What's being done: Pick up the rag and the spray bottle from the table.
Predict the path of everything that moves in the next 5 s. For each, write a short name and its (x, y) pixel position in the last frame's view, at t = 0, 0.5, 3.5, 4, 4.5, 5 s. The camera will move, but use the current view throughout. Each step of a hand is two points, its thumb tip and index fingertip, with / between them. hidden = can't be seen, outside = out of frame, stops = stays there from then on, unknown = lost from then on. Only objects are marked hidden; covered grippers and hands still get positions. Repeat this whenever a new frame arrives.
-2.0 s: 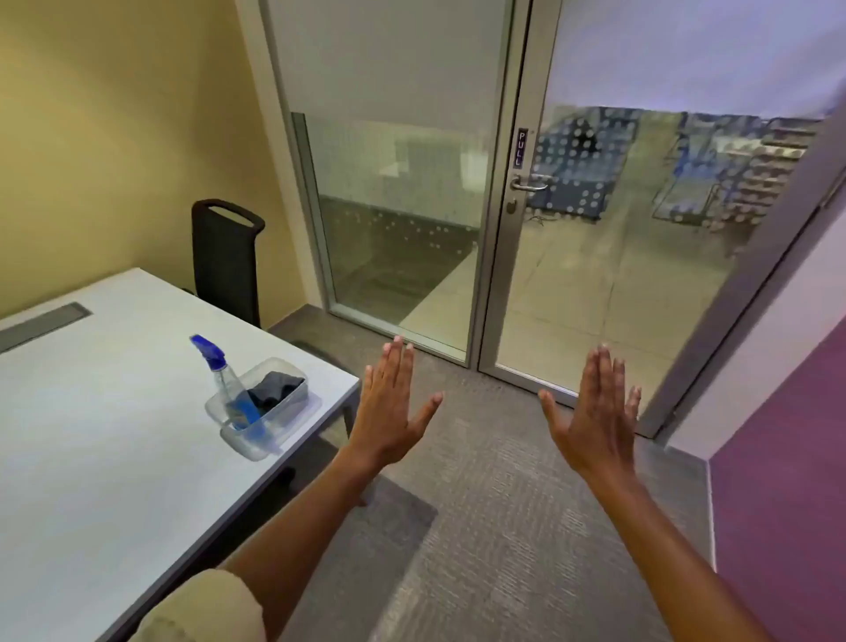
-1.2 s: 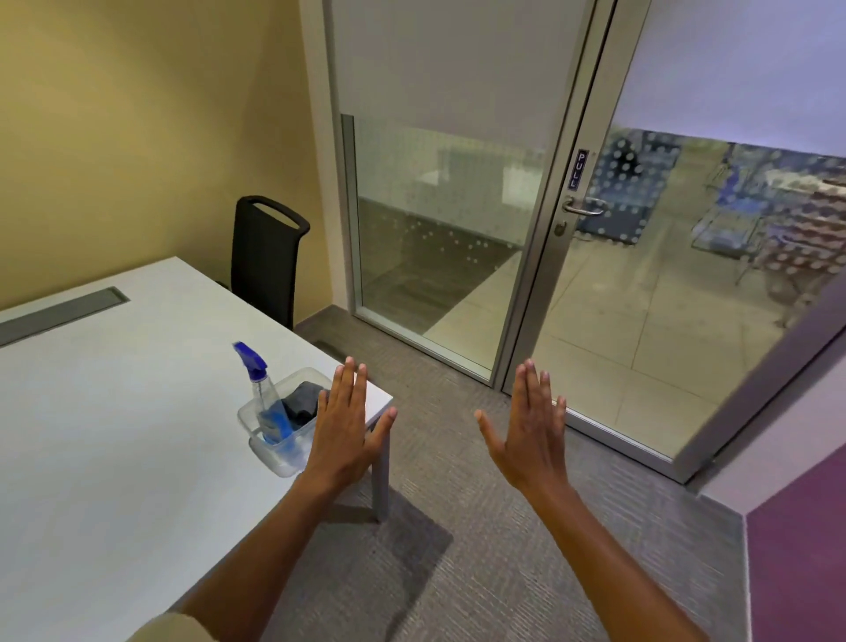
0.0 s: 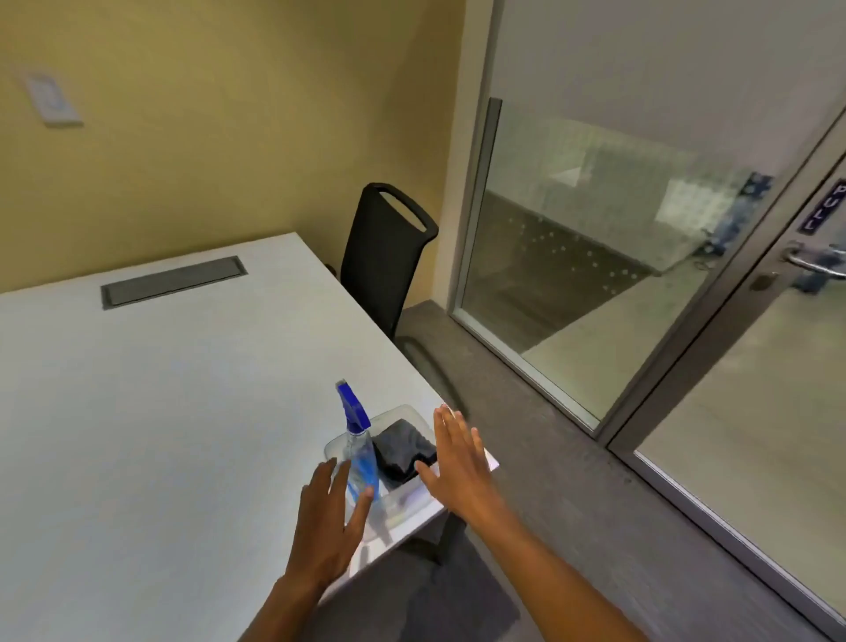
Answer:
dark gray rag: (402, 449) (394, 441) (392, 453) (370, 454) (326, 474) (267, 511)
left hand: (368, 488)/(346, 454) (356, 491)/(332, 477) (363, 519)/(381, 503) unknown
right hand: (415, 457)/(440, 406) (389, 467)/(395, 428) (415, 468)/(409, 419) (390, 472)/(372, 434) (330, 608)/(326, 509) (358, 410)/(383, 374)

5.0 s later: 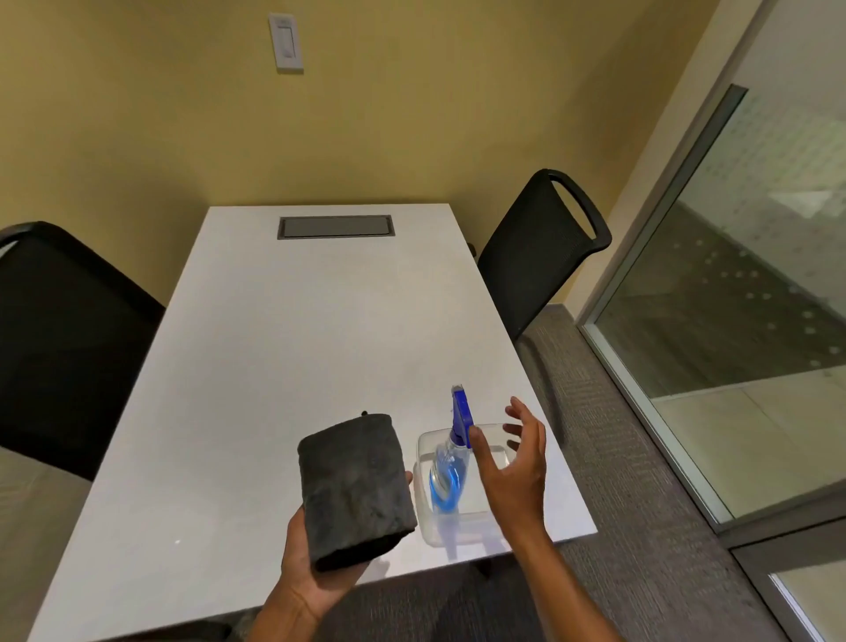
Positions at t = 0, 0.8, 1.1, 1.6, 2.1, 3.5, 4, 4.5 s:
dark gray rag: (356, 490) (347, 461) (367, 438) (425, 424) (449, 431) (423, 427) (386, 426) (369, 426)
spray bottle with blue nozzle: (451, 461) (454, 451) (477, 428) (528, 547) (549, 561) (541, 442) (482, 444) (473, 455)
left hand: (338, 479)/(380, 477) (320, 445)/(371, 450) (341, 418)/(387, 422) (387, 397)/(441, 408) (414, 403)/(462, 418) (389, 401)/(447, 407) (344, 404)/(409, 403) (328, 402)/(391, 401)
right hand: (471, 433)/(508, 400) (447, 422)/(458, 416) (476, 389)/(473, 397) (489, 486)/(489, 477) (506, 514)/(506, 497) (530, 398)/(533, 370) (469, 413)/(481, 401) (461, 429)/(478, 413)

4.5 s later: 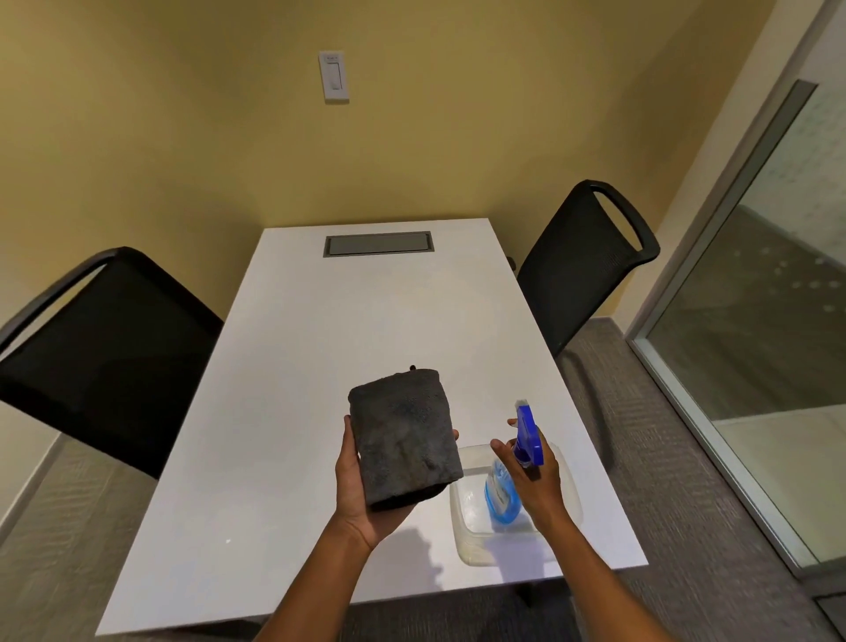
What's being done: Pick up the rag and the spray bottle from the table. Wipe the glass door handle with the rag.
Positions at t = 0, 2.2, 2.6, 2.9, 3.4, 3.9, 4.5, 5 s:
dark gray rag: (404, 438) (616, 511) outside outside outside outside outside outside
left hand: (365, 413)/(426, 414) (578, 459)/(644, 497) (837, 544)/outside outside outside outside outside outside
right hand: (497, 445)/(515, 429) (670, 595)/(669, 546) outside outside outside outside outside outside

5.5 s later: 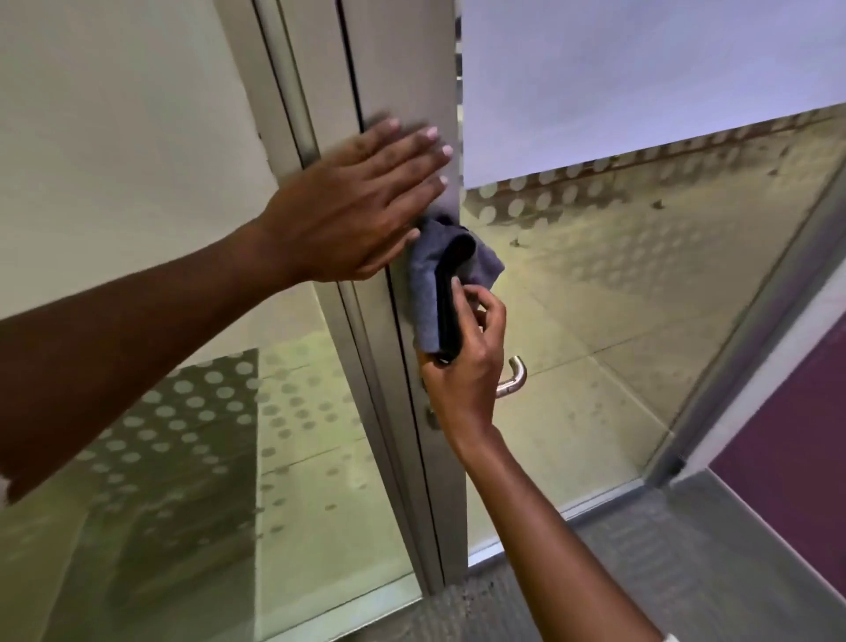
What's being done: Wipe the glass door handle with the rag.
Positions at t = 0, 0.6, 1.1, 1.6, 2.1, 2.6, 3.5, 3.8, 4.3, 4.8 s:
dark gray rag: (447, 275) (439, 333) (439, 271) (432, 322) (436, 341) (426, 284) (430, 344) (430, 349) (482, 367) (434, 396)
left hand: (418, 220)/(436, 160) (424, 221)/(446, 152) (424, 217)/(449, 150) (424, 217)/(450, 147) (428, 222)/(456, 148) (433, 231)/(454, 151) (429, 233)/(450, 151) (434, 230)/(456, 145) stops
right hand: (431, 331)/(457, 275) (425, 363)/(441, 345) (429, 315)/(444, 274) (424, 351)/(437, 334) (432, 373)/(440, 350) (414, 329)/(429, 293) (426, 377)/(434, 341) (448, 382)/(433, 343) (484, 396)/(491, 353) (424, 448)/(439, 364)

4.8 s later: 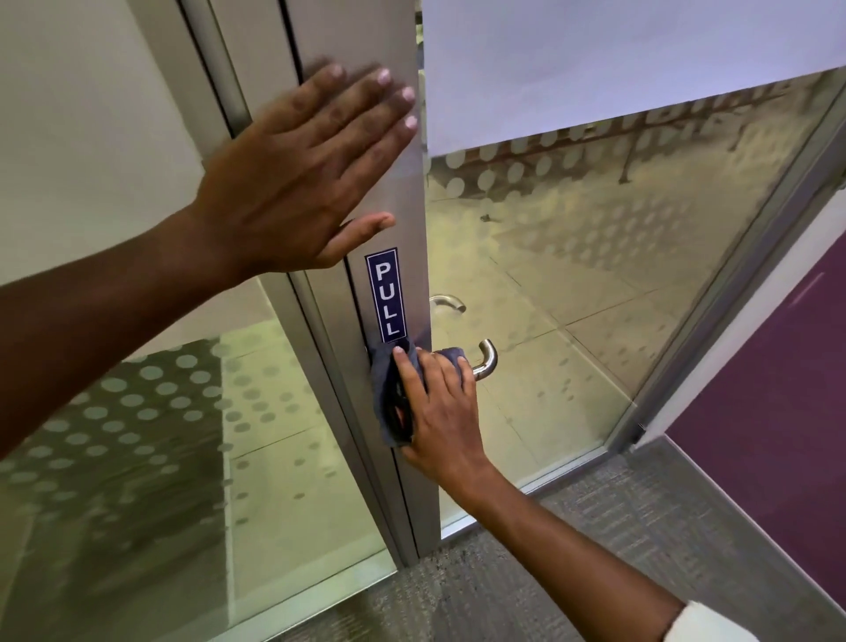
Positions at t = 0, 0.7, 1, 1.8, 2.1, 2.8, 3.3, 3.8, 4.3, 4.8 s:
dark gray rag: (400, 385) (467, 378) (465, 379) (406, 396) (454, 384) (418, 397) (406, 393) (465, 380) (486, 374) (435, 399)
right hand: (390, 439)/(405, 351) (478, 390)/(457, 347) (470, 403)/(456, 349) (411, 431)/(395, 385) (469, 407)/(452, 360) (402, 429)/(419, 367) (404, 434)/(407, 370) (461, 399)/(468, 356) (479, 354)/(513, 359) (442, 373)/(426, 388)

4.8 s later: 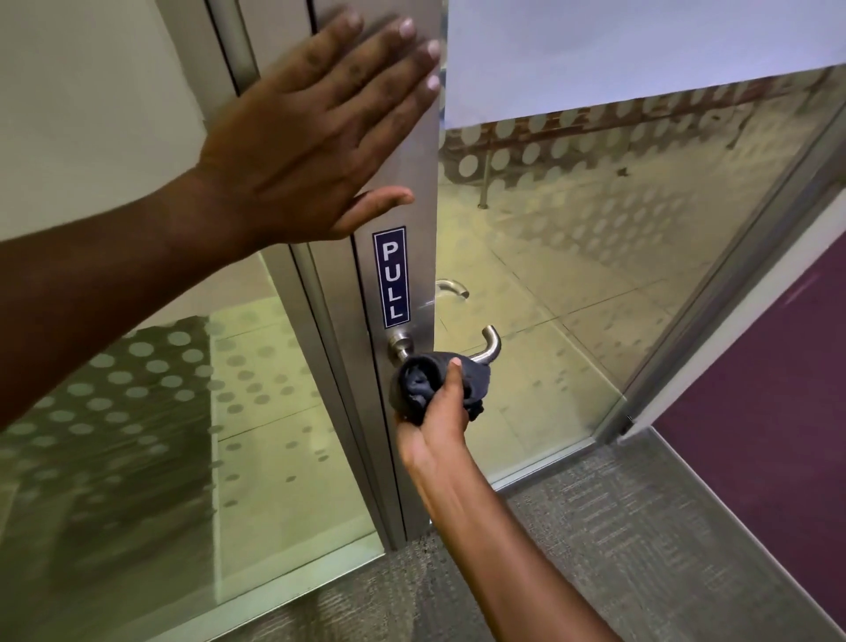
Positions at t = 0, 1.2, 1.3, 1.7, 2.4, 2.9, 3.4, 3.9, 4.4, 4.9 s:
dark gray rag: (438, 385) (409, 360) (399, 366) (402, 375) (501, 372) (447, 375) (474, 359) (505, 352) (426, 282) (399, 325)
left hand: (413, 186)/(433, 53) (415, 187)/(437, 52) (414, 188)/(436, 55) (415, 184)/(435, 51) (416, 184)/(435, 52) (404, 180)/(431, 58) (397, 173)/(425, 58) (402, 175)/(429, 55) (403, 158)/(430, 54) (406, 163)/(428, 58)
right hand: (446, 359)/(429, 374) (403, 389)/(417, 333) (387, 404)/(399, 342) (409, 421)/(401, 368) (494, 400)/(502, 351) (465, 414)/(445, 356) (482, 379)/(474, 338) (487, 381)/(516, 326) (417, 315)/(422, 255) (404, 371)/(398, 318)

